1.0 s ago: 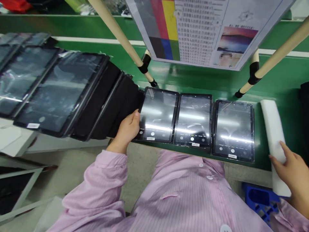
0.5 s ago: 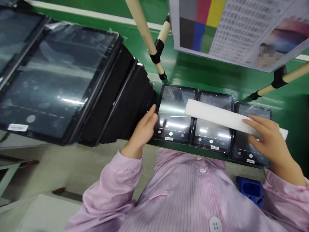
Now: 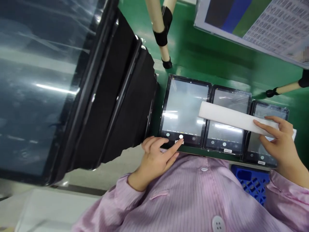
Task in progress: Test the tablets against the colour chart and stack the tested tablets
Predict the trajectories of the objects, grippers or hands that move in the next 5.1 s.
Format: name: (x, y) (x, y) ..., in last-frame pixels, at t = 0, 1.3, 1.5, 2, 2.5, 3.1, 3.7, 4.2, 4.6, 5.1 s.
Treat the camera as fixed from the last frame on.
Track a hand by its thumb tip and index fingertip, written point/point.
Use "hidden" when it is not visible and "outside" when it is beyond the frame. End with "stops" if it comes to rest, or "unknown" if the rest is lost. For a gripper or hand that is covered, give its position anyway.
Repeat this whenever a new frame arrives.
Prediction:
white foam strip: (246, 122) (256, 125) (259, 126) (248, 122) (247, 123) (282, 138) (296, 142) outside outside outside
left hand: (176, 151)/(182, 141) (210, 161)/(222, 155) (206, 163)/(211, 158) (183, 159)/(189, 153) (191, 148)/(200, 146) (249, 162)/(257, 159) (231, 155)/(236, 154) (219, 155)/(225, 150) (223, 155)/(227, 146) (185, 152)/(189, 141)
right hand: (259, 131)/(254, 123) (253, 131)/(243, 121) (254, 131)/(245, 122) (256, 131)/(252, 123) (258, 133)/(250, 124) (279, 147)/(273, 136) (278, 147)/(270, 136) (289, 153)/(296, 149) (272, 154)/(275, 142) (279, 152)/(283, 145)

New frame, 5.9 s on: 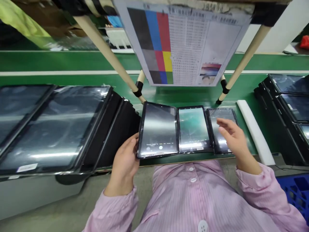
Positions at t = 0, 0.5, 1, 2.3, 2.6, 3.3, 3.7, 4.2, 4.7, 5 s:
black tablet: (158, 130) (156, 121) (178, 99) (166, 124) (155, 132) stops
black tablet: (194, 130) (194, 130) (194, 130) (194, 130) (194, 130) (196, 129) (203, 135) (196, 107) (177, 98) (178, 95)
left hand: (140, 137)/(141, 133) (124, 146)/(129, 127) (180, 147)/(128, 118) (139, 140)/(136, 126) (135, 136)/(134, 127) (172, 154)/(173, 156) (176, 153)/(187, 154) (148, 152)/(154, 132) (175, 142)/(134, 121) (176, 141)/(133, 122)
right hand: (217, 128)/(215, 121) (191, 131)/(189, 108) (213, 108)/(190, 109) (200, 115)/(204, 73) (210, 103)/(204, 95) (202, 96)/(203, 104) (222, 104)/(219, 101) (226, 114)/(211, 94) (216, 87)/(184, 87) (217, 86)/(185, 81)

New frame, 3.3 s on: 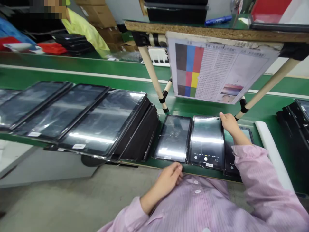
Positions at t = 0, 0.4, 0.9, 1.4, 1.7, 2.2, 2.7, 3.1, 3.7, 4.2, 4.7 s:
black tablet: (207, 142) (216, 151) (216, 124) (199, 112) (201, 110) (198, 107) (196, 107) (190, 137) (202, 143) (205, 146) (205, 143)
black tablet: (239, 148) (239, 148) (239, 148) (239, 148) (239, 148) (239, 148) (239, 148) (239, 148) (239, 148) (244, 152) (259, 170)
left hand: (181, 162)/(181, 165) (186, 162)/(195, 166) (164, 155)/(171, 138) (188, 152)/(158, 125) (189, 151)/(158, 127) (193, 154)/(155, 129) (190, 155)/(157, 129) (162, 141)/(164, 126) (188, 137)/(184, 129) (200, 145)/(197, 136) (225, 178)/(230, 180)
right hand: (218, 111)/(218, 118) (240, 123)/(236, 119) (246, 138)/(231, 115) (237, 110)/(206, 103) (239, 109)/(208, 98) (238, 108)/(211, 97) (239, 107)/(210, 98) (235, 139)/(224, 107) (249, 132)/(250, 121) (255, 123)/(248, 128) (281, 149)/(270, 141)

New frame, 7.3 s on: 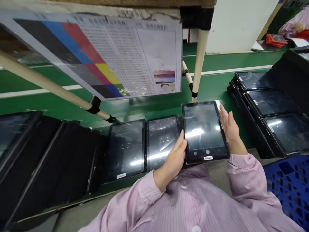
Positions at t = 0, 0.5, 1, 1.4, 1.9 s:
left hand: (186, 138)/(184, 129) (172, 152)/(178, 143) (143, 150)/(143, 139) (123, 156)/(123, 147) (133, 155)/(137, 146)
right hand: (231, 109)/(219, 103) (206, 131)/(200, 127) (198, 138)/(191, 129) (179, 142)/(176, 139) (192, 140)/(187, 132)

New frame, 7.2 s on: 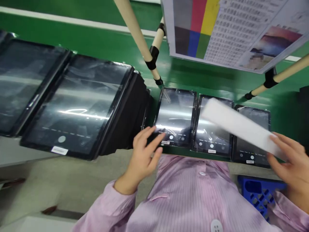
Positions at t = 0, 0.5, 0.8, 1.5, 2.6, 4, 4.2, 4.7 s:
white foam strip: hidden (232, 126) (232, 127) (242, 125) (294, 136) (286, 164) (289, 164) (293, 131)
left hand: (160, 146)/(162, 132) (165, 149)/(170, 140) (168, 150)/(172, 140) (202, 158)/(211, 150) (232, 160)/(244, 159) (224, 149)/(231, 150) (223, 151)/(230, 151) (215, 155)/(220, 150)

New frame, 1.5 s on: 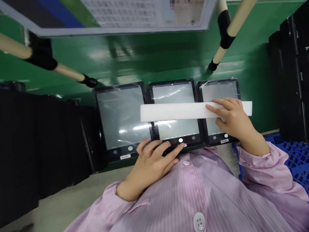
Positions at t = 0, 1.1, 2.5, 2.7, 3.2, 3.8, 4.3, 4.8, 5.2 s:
white foam strip: (196, 111) (260, 104) (263, 128) (264, 128) (263, 95) (279, 131) stops
black tablet: (124, 121) (124, 121) (124, 121) (124, 121) (124, 121) (124, 121) (129, 121) (116, 127) (61, 154)
left hand: (176, 155)/(183, 144) (207, 146)/(219, 141) (196, 138)/(203, 136) (195, 141)/(203, 138) (189, 146)/(194, 139) (141, 159)/(146, 149) (121, 143)/(107, 129) (84, 140)/(93, 118) unknown
right hand: (219, 115)/(205, 107) (247, 112)/(235, 104) (273, 147)/(273, 139) (273, 147)/(273, 138) (251, 118)/(254, 110) (247, 123)/(255, 107) (245, 113)/(247, 102) (179, 119)/(175, 106) (155, 156)/(139, 93)

